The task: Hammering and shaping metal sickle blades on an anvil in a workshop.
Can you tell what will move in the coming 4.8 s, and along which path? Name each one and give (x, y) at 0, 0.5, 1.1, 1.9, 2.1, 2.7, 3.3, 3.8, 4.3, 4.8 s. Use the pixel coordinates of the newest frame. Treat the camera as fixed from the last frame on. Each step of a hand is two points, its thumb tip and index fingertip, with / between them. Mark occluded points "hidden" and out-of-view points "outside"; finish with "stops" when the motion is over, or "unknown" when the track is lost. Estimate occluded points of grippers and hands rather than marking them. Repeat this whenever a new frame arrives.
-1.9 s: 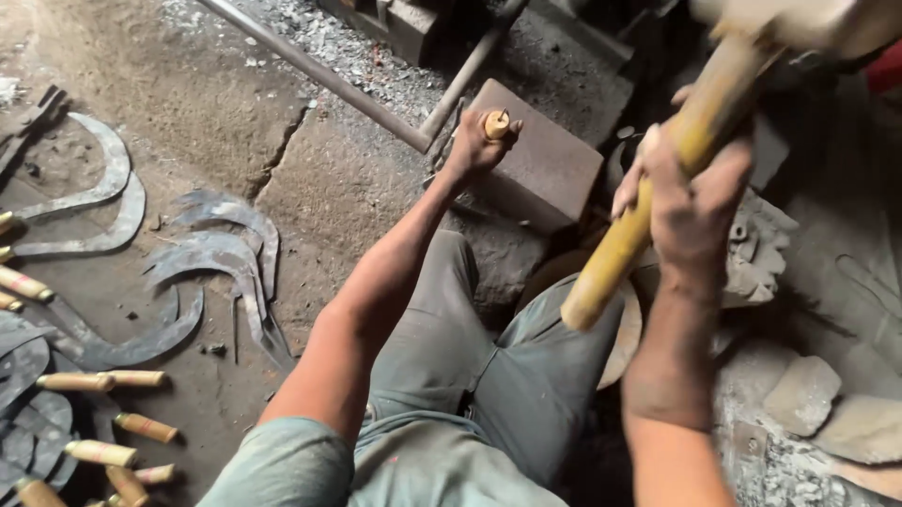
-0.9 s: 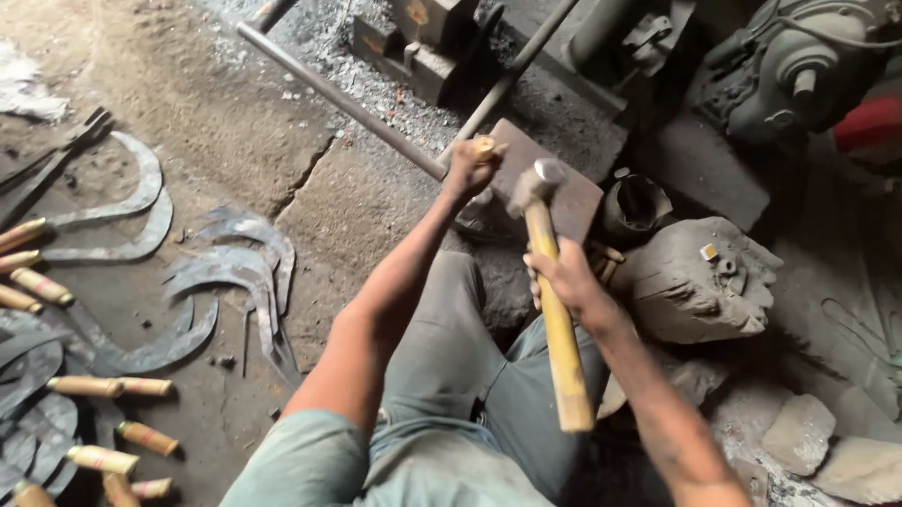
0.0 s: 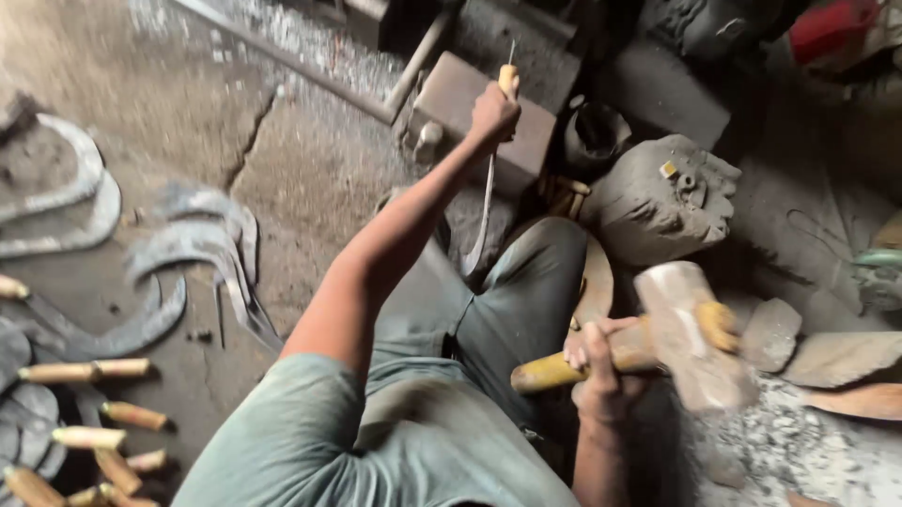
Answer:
yellow-handled hammer: (634, 348) (701, 112) (540, 218) (532, 231) (550, 219) (834, 353) (509, 221) (543, 245) (522, 192) (506, 222)
sickle with wooden handle: (493, 162) (449, 216) (435, 253) (435, 253) (435, 253) (435, 253) (435, 253) (435, 253) (459, 234) (465, 236)
short dark metal bar: hidden (304, 362) (304, 362) (328, 281) (372, 179) (464, 158) (450, 167) (352, 255) (256, 340) (256, 340)
left hand: (516, 88)/(505, 104) (475, 174)/(468, 190) (260, 332)/(254, 331) (328, 266)/(326, 263) (387, 187)/(382, 169) (483, 165)/(474, 161) (452, 186)/(461, 174) (375, 216)/(375, 215) (477, 217)/(465, 218) (484, 215)/(472, 220)
right hand: (588, 341)/(597, 338) (664, 165)/(659, 163) (522, 219)/(531, 219) (523, 245)/(532, 243) (541, 226)/(539, 241) (823, 353)/(802, 345) (503, 234)/(506, 243) (538, 242)/(525, 267) (505, 206)/(517, 227) (502, 217)/(507, 227)

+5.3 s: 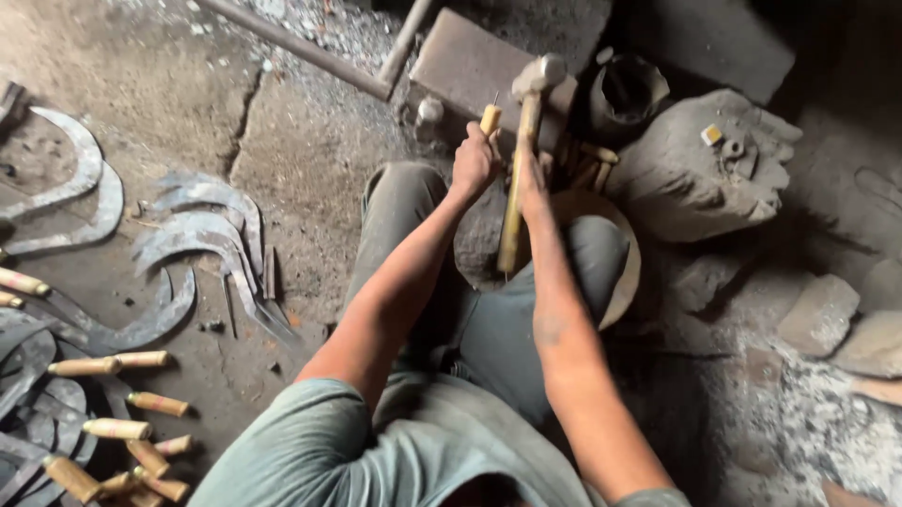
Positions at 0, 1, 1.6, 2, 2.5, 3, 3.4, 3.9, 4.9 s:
yellow-handled hammer: (524, 152) (543, 146) (645, 122) (603, 94) (577, 224) (718, 89) outside (520, 115) (529, 139)
sickle with wooden handle: (476, 169) (450, 181) (408, 189) (389, 180) (396, 180) (428, 191) (434, 192) (439, 179) (436, 188)
left hand: (496, 129)/(481, 135) (498, 98)/(478, 107) (500, 128)/(486, 138) (498, 124)/(482, 137) (460, 109)/(456, 102) (481, 113)/(469, 132) (470, 118)/(470, 138) (477, 112)/(476, 127) (467, 96)/(468, 124)
right hand: (520, 132)/(519, 159) (545, 141)/(528, 127) (639, 123)/(616, 105) (592, 113)/(588, 101) (558, 182)/(562, 213) (796, 47)/(713, 61) outside (490, 72)/(499, 101) (513, 98)/(518, 131)

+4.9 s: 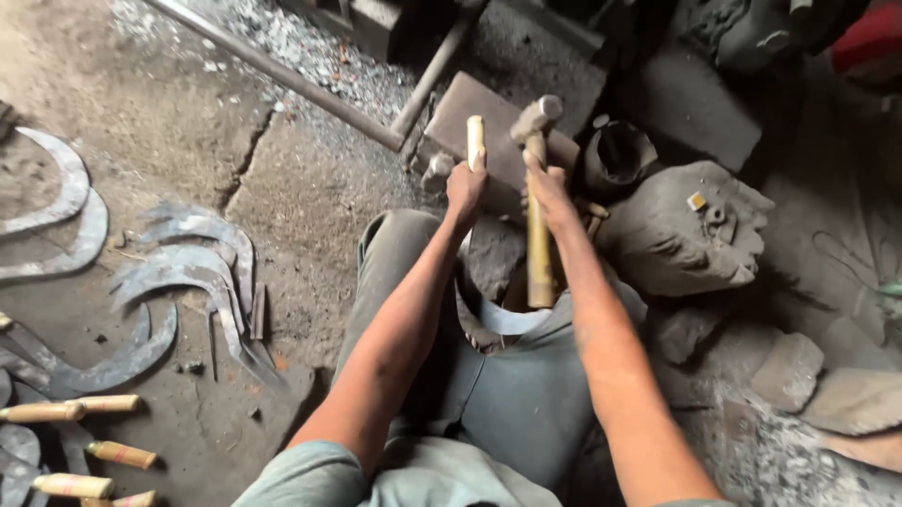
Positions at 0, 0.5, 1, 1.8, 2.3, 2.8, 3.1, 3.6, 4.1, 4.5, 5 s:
yellow-handled hammer: (537, 190) (550, 199) (668, 118) (534, 183) (557, 224) (659, 148) (532, 182) (544, 172) (531, 180) (563, 213) (594, 154)
sickle with wooden handle: (467, 225) (421, 138) (447, 155) (439, 168) (492, 210) (491, 226) (499, 238) (502, 248) (499, 243) (478, 227) (435, 182)
left hand: (482, 150)/(479, 174) (377, 98)/(370, 104) (403, 141)/(394, 133) (390, 153)/(385, 158) (457, 252)/(463, 237) (474, 252)/(473, 268) (480, 255)/(476, 280) (481, 258)/(474, 286) (481, 259)/(469, 288) (464, 262)/(433, 273) (444, 206)/(453, 233)
right hand: (525, 154)/(527, 183) (546, 157)/(541, 183) (567, 151)/(560, 172) (527, 153)/(530, 181) (552, 193)/(558, 211) (580, 153)/(575, 178) (523, 156)/(528, 177) (536, 161)/(552, 164) (515, 167)/(525, 184) (556, 193)/(554, 200) (598, 147)/(580, 137)

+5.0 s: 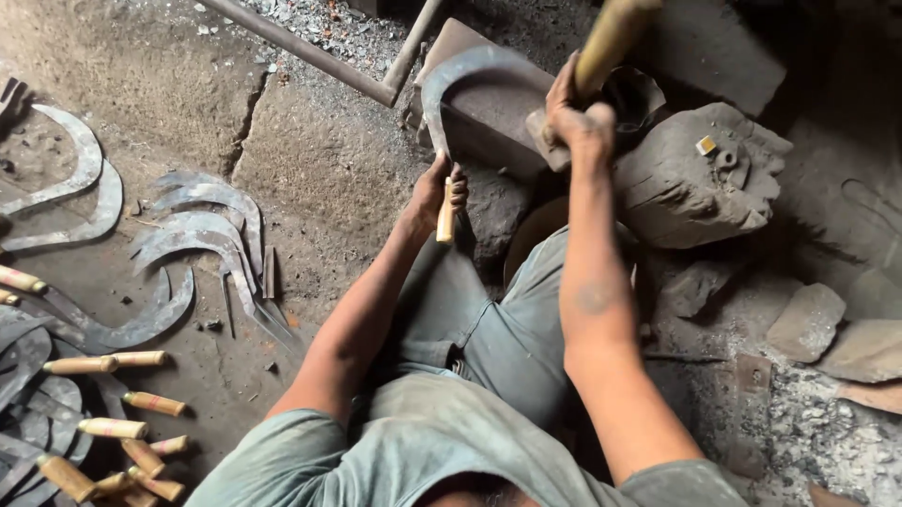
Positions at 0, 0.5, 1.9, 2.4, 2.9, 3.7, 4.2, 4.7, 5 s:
yellow-handled hammer: (589, 77) (597, 116) (542, 134) (524, 119) (537, 121) (541, 120) (531, 180) (771, 104) (534, 165)
sickle with wooden handle: (435, 130) (459, 143) (410, 140) (256, 177) (34, 447) (58, 460) hidden hidden hidden
bare curved sickle blade: (225, 239) (225, 239) (225, 239) (225, 239) (225, 239) (214, 264) (356, 158) (483, 130) (487, 131)
left hand: (443, 150)/(454, 176) (462, 158)/(462, 187) (422, 166)/(426, 197) (267, 243)/(257, 249) (88, 445)/(67, 448) (252, 310)/(246, 311) (348, 230)/(339, 228) (478, 169)/(483, 188) (483, 167)/(487, 186)
right hand: (592, 69)/(573, 61) (595, 82)/(575, 87) (525, 140)/(531, 145) (504, 119)/(515, 111) (516, 120)/(530, 123) (520, 133)/(531, 134) (523, 156)/(524, 163) (694, 110)/(699, 118) (547, 146)/(557, 149)

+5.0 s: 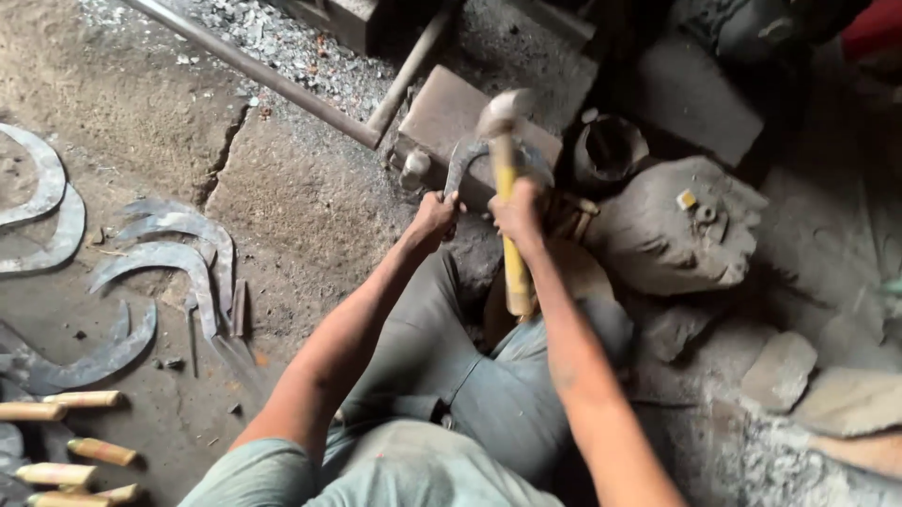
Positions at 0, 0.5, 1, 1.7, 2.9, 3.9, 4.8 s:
yellow-handled hammer: (507, 190) (538, 181) (568, 162) (542, 164) (535, 180) (525, 180) (743, 91)
bare curved sickle blade: (462, 155) (444, 139) (488, 137) (489, 149) (468, 144) (424, 130) (416, 145)
left hand: (459, 188)/(462, 207) (440, 190)/(446, 209) (457, 181)/(449, 185) (461, 187)/(450, 198) (434, 205)/(434, 232) (415, 159)/(419, 163) (419, 176)/(421, 187)
right hand: (520, 173)/(531, 175) (533, 177)/(549, 181) (538, 172)/(556, 170) (516, 177)/(534, 170) (513, 182)/(535, 179) (519, 175)/(537, 182) (682, 64)/(705, 55)

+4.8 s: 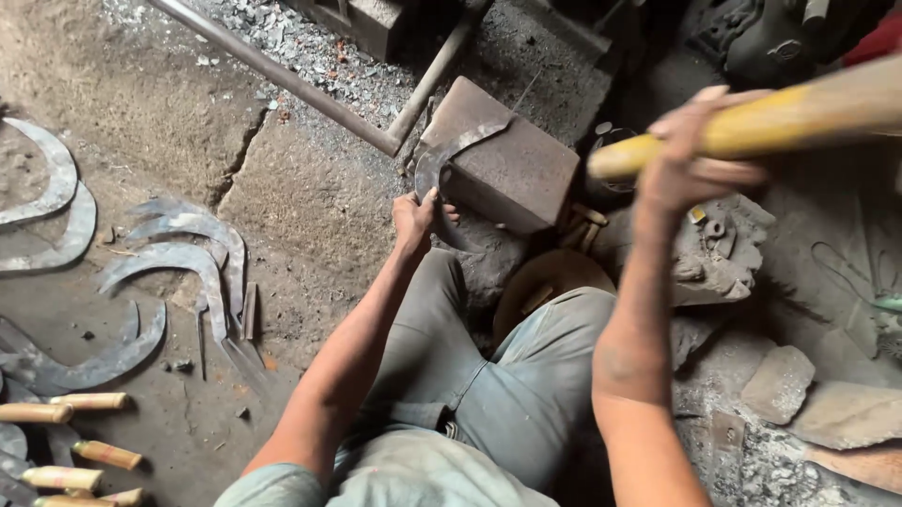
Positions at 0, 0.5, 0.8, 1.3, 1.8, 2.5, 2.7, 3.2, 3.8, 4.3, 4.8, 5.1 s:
yellow-handled hammer: (775, 124) (543, 192) (600, 147) (540, 186) (551, 175) (572, 192) stops
bare curved sickle blade: (434, 158) (428, 142) (441, 186) (435, 184) (425, 197) (330, 210) (317, 166) (349, 163) (418, 220) (536, 305) (529, 303) (522, 312)
short wooden handle: hidden hidden hidden hidden hidden (594, 298) (594, 298) (594, 298) (701, 256) (737, 221) (731, 218) (724, 210)
left hand: (434, 187)/(435, 198) (424, 179)/(426, 188) (422, 216)/(424, 205) (416, 208)/(422, 196) (400, 223)/(411, 214) (316, 229)/(328, 229) (290, 199)/(288, 240) (320, 203)/(309, 208) (362, 258)/(359, 267) (477, 326)/(484, 332) (467, 329)/(473, 337) (463, 334)/(472, 341)
right hand: (708, 91)/(729, 83) (522, 195)/(537, 197) (600, 147)/(571, 176) (518, 179)/(523, 200) (539, 159)/(539, 188) (649, 200)/(635, 208) (607, 296)/(608, 309) (569, 309)/(583, 310) (735, 253)/(734, 244) (794, 189)/(780, 201) (803, 184)/(780, 196) (784, 177)/(767, 191)

